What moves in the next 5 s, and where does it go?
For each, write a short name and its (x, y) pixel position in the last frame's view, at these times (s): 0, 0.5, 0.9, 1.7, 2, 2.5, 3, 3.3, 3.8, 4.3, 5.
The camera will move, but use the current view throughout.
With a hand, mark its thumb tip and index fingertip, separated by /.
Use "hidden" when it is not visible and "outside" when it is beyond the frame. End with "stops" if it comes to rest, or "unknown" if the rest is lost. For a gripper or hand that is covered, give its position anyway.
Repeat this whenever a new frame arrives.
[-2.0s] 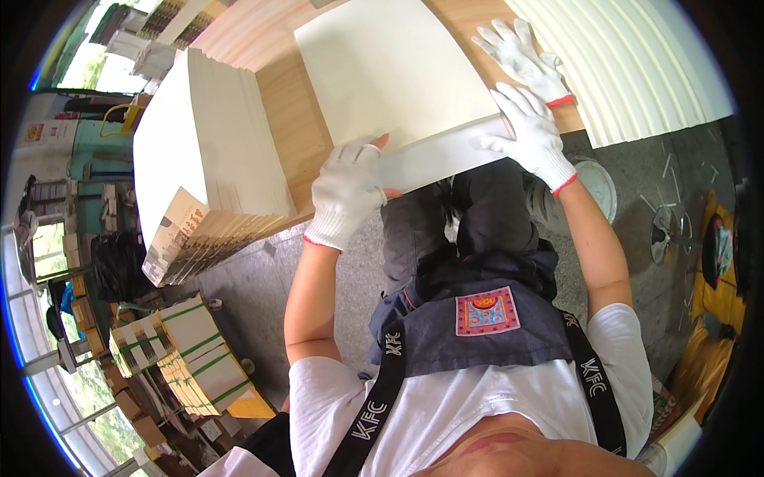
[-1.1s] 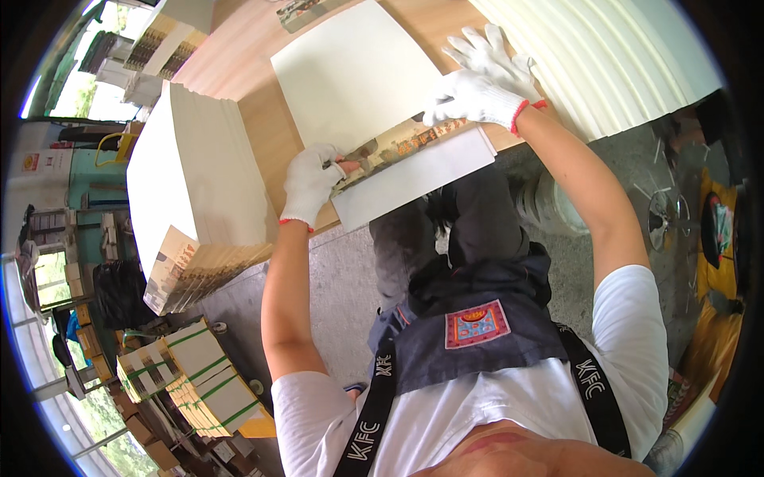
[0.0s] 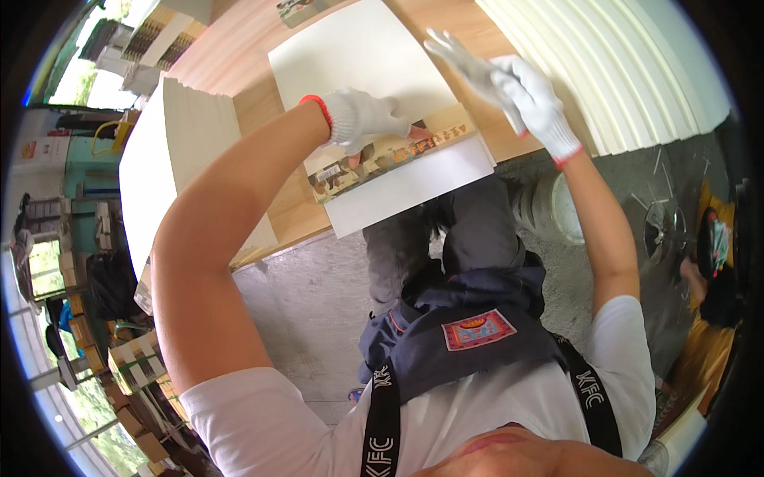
cream paper pad with printed edge flap: (364, 86) (361, 83) (378, 81) (388, 80) (388, 77) (395, 88) (339, 88) (251, 133) (127, 216) (129, 226) (166, 196)
spare white glove with red cuff: (477, 74) (316, 203) (382, 172) (476, 104) (513, 79) stops
left hand: (351, 157)/(401, 132) (379, 143)/(416, 121) (373, 140)/(411, 128) (353, 149)/(404, 131) (400, 154)/(419, 129) (314, 171)/(329, 163) (284, 138)/(294, 133) (240, 189)/(236, 177) (137, 273)/(146, 268) (143, 271)/(133, 266) (635, 47)/(626, 45)
right hand: (491, 85)/(485, 71) (337, 200)/(343, 190) (394, 182)/(393, 167) (499, 115)/(492, 100) (444, 132)/(432, 116) (460, 108)/(463, 61) (404, 61)/(395, 77) (395, 68)/(383, 64) (174, 134)/(199, 111) (181, 150)/(207, 125) (437, 172)/(437, 168)

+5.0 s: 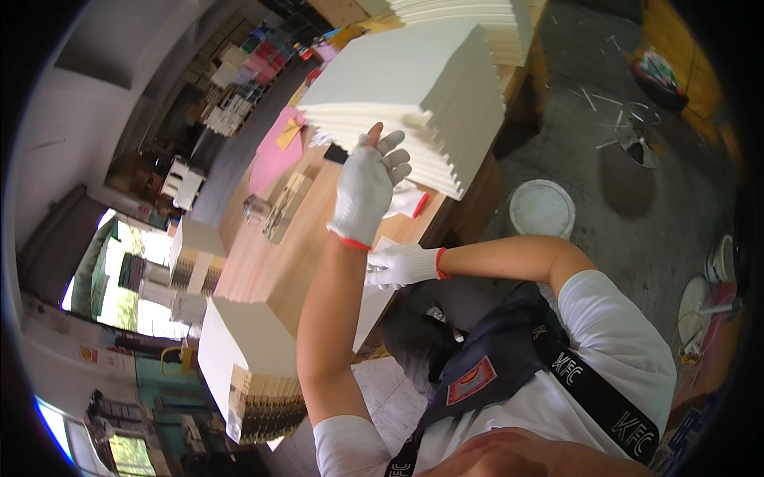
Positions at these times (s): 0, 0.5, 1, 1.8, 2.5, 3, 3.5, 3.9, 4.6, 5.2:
cream paper pad with printed edge flap: (392, 68) (387, 71) (383, 60) (337, 246) (348, 263) (348, 268) (350, 266) (348, 268) (344, 263) (334, 264)
left hand: (369, 139)/(382, 131) (366, 109)/(377, 107) (349, 72)/(365, 66) (289, 296)/(294, 282) (335, 321)/(312, 320) (365, 341)/(341, 337) (365, 338)/(339, 336) (366, 341)/(338, 334) (377, 333)/(350, 309) (351, 315)/(347, 316)
right hand: (367, 283)/(376, 281) (418, 257)/(420, 262) (428, 236)/(433, 245) (375, 200)/(374, 196) (363, 234)/(371, 216) (407, 265)/(393, 228) (407, 264)/(394, 226) (407, 266)/(395, 228) (405, 265)/(393, 226) (369, 265)/(384, 247)

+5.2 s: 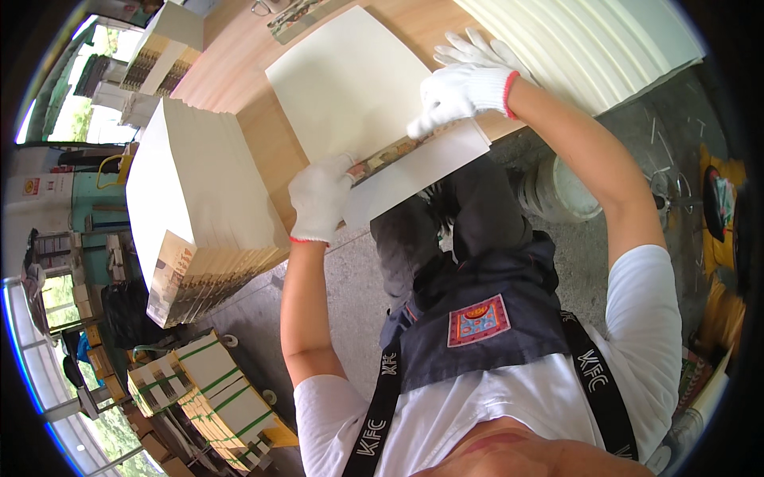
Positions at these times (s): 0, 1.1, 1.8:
spare white glove with red cuff: (483, 56) (477, 61) (317, 209)
cream paper pad with printed edge flap: (352, 93) (364, 92) (386, 95)
left hand: (356, 173)/(349, 171) (351, 158)/(416, 130) (379, 140)/(428, 120)
right hand: (425, 124)/(450, 111) (461, 70)/(457, 56) (350, 202)/(338, 193)

